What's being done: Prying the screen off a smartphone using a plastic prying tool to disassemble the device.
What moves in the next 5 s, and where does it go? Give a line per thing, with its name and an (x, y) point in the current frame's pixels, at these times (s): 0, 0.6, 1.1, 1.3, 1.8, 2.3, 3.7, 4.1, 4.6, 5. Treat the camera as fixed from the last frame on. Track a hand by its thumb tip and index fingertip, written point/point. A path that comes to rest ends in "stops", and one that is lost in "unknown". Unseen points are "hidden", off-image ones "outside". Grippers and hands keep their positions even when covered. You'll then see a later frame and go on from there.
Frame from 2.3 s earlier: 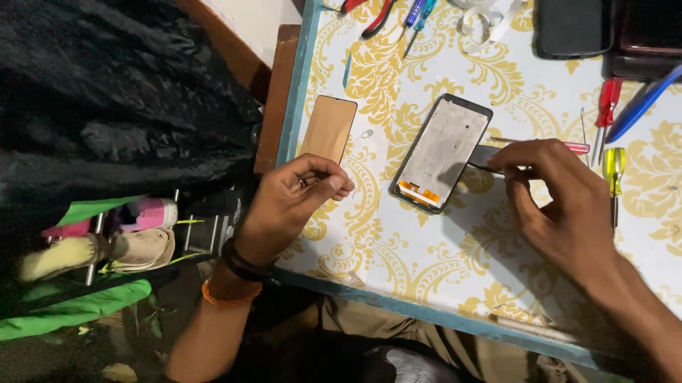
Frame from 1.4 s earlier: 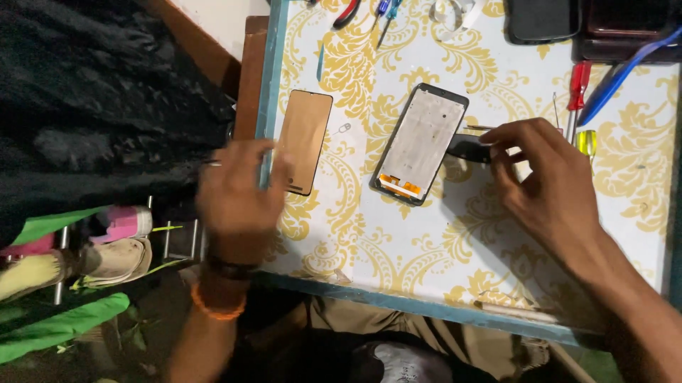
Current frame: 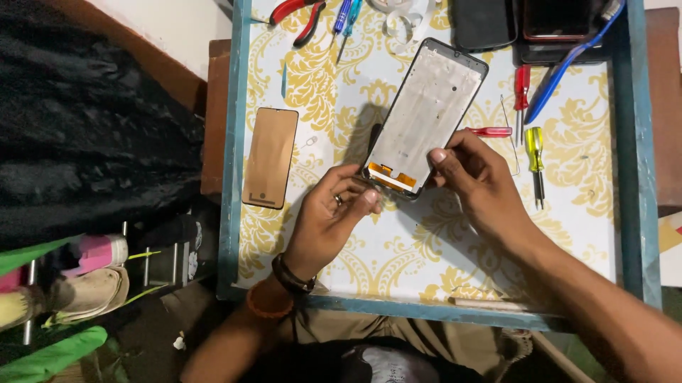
dark smartphone without screen: (425, 117) (431, 112) (435, 113) (435, 117) (424, 128) (401, 144) (406, 129) (391, 119) (386, 114) (405, 133)
left hand: (372, 197)/(364, 168) (282, 224)/(284, 204) (124, 263)/(128, 237) (132, 250)/(137, 231) (292, 150)/(280, 164) (404, 145)/(393, 143) (369, 136)/(383, 131) (364, 127)/(370, 143) (358, 123)/(354, 148) (368, 139)/(367, 167)
right hand: (437, 152)/(436, 155) (438, 153)/(446, 165) (447, 152)/(458, 162) (445, 155)/(450, 164) (441, 163)/(438, 159) (420, 164)/(409, 172) (485, 138)/(469, 127) (449, 317)/(435, 304) (417, 188)/(446, 127) (394, 202)/(419, 154)

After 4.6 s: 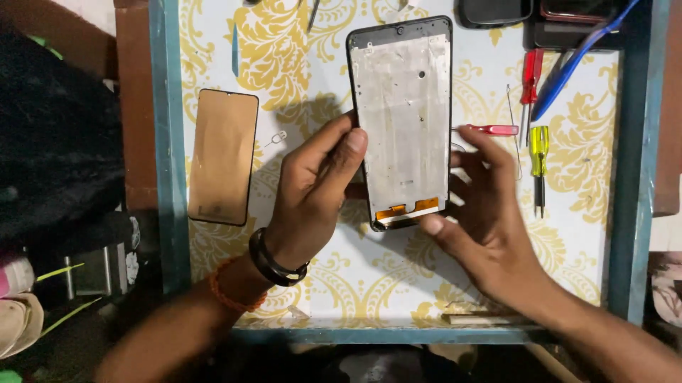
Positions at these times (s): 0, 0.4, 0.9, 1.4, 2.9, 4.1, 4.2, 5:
dark smartphone without screen: (404, 126) (419, 144) (416, 148) (412, 146) (421, 144) (390, 161) (365, 151) (373, 157)
left hand: (362, 137)/(354, 168) (374, 156)/(369, 191) (376, 160)/(391, 180) (371, 151)/(384, 171) (383, 158)/(383, 182) (388, 177)/(381, 105) (352, 157)/(400, 119) (349, 149)/(392, 114)
right hand: (434, 219)/(471, 138) (396, 226)/(424, 162) (395, 229)/(429, 160) (423, 215)/(412, 142) (413, 222)/(418, 144) (393, 252)/(401, 160) (405, 232)/(395, 164) outside/(479, 371)

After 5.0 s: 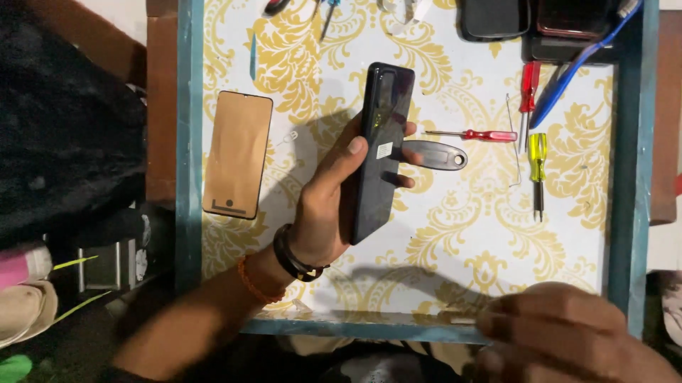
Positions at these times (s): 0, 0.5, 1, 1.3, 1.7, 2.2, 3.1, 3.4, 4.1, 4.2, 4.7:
dark smartphone without screen: (382, 151) (353, 114) (358, 116) (361, 117) (358, 109) (331, 113) (361, 139) (372, 145) (390, 164) (391, 165) (395, 169)
black prying tool: (426, 154) (426, 154) (426, 154) (426, 154) (426, 154) (426, 154) (423, 171) (419, 173) (444, 178) stops
left hand: (360, 141)/(400, 112) (333, 99)/(362, 75) (339, 103)/(365, 68) (342, 109)/(368, 69) (339, 104)/(363, 70) (293, 100)/(352, 74) (352, 128)/(371, 97) (365, 135)/(392, 91) (386, 155)/(412, 112) (386, 157)/(410, 113) (388, 160)/(415, 124)
right hand: (487, 374)/(477, 357) (400, 303)/(379, 281) (222, 306)/(206, 280) (210, 327)/(210, 322) (427, 304)/(407, 303) outside (419, 191)/(423, 165) (425, 167)/(427, 161) (448, 157)/(451, 157) (453, 153)/(456, 153) (552, 108)/(551, 110)

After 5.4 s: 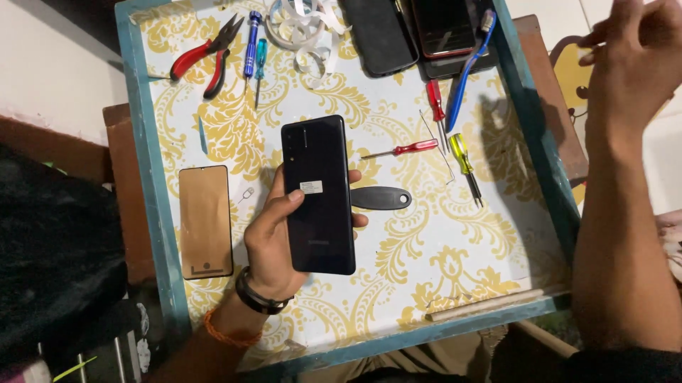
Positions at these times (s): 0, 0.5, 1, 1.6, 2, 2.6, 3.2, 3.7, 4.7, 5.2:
dark smartphone without screen: (319, 195) (305, 181) (294, 181) (286, 179) (284, 177) (288, 179) (305, 184) (345, 203) (283, 180) (285, 178)
black prying tool: (370, 198) (370, 198) (360, 198) (369, 191) (370, 188) (367, 190) (375, 183) (399, 150) (360, 199) (360, 205)
left hand: (300, 194)/(320, 155) (292, 190)/(303, 146) (296, 188)/(300, 159) (301, 191)/(282, 148) (307, 191)/(274, 147) (317, 195)/(276, 148) (332, 207)/(295, 153) (365, 228)/(344, 185) (274, 179)/(275, 153) (284, 178)/(279, 157)
right hand: outside/(613, 26) (451, 81)/(440, 79) (382, 219)/(358, 192) (368, 209)/(370, 209) (367, 206)/(368, 204) (364, 207)/(370, 213) (366, 197)/(367, 208) (392, 167)/(399, 187) (360, 218)/(388, 233) (347, 236)/(358, 206)

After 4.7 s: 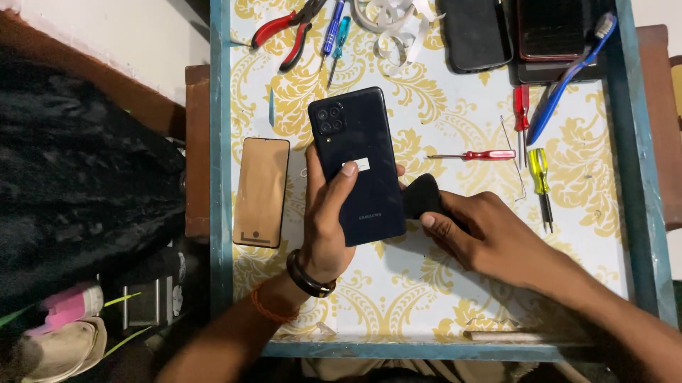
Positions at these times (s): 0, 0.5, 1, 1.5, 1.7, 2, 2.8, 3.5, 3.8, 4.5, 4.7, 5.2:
dark smartphone without screen: (358, 167) (359, 165) (360, 171) (346, 163) (345, 161) (357, 164) (339, 148) (363, 152) (363, 154) (409, 177) (432, 195) (408, 186)
black prying tool: (432, 201) (428, 206) (425, 203) (408, 220) (399, 230) (384, 241) (413, 216) (426, 209) (424, 207) (430, 200) (449, 187) (473, 167)
left hand: (352, 164)/(354, 138) (360, 165)/(355, 142) (363, 171)/(354, 144) (338, 167)/(336, 138) (313, 159)/(360, 135) (325, 165)/(371, 143) (343, 166)/(319, 113) (386, 195)/(354, 128) (397, 198)/(372, 143) (450, 241)/(412, 158) (462, 266)/(424, 164) (432, 238)/(408, 159)
right hand: (422, 219)/(449, 241) (404, 235)/(420, 206) (396, 242)/(422, 187) (401, 240)/(408, 235) (388, 240)/(406, 259) (380, 251)/(396, 272) (412, 230)/(419, 215) (426, 223)/(427, 209) (429, 224)/(431, 208) (443, 215)/(445, 202) (458, 200)/(462, 185) (473, 181)/(485, 180)

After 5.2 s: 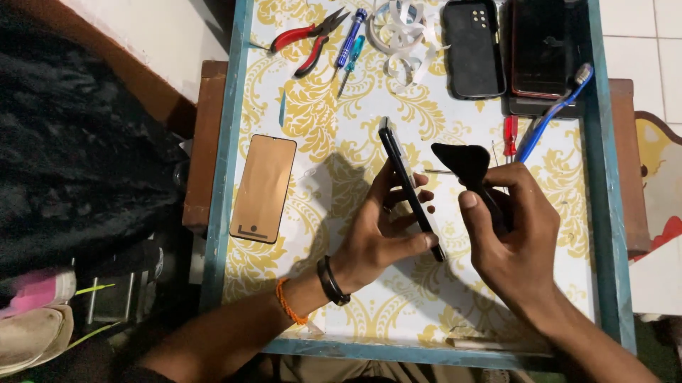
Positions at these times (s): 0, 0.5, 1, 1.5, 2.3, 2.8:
dark smartphone without screen: (411, 191) (370, 158) (345, 146) (359, 151) (380, 170) (374, 169)
black prying tool: (473, 179) (440, 213) (437, 219) (436, 211) (418, 209) (415, 208)
left hand: (431, 241)/(412, 168) (399, 198)/(378, 150) (373, 177)/(357, 144) (387, 188)/(365, 143) (406, 219)/(365, 147) (405, 214)/(374, 154)
right hand: (472, 191)/(483, 191) (443, 221)/(445, 223) (448, 225)/(441, 221) (442, 220)/(438, 216) (432, 227)/(428, 209) (434, 230)/(428, 216)

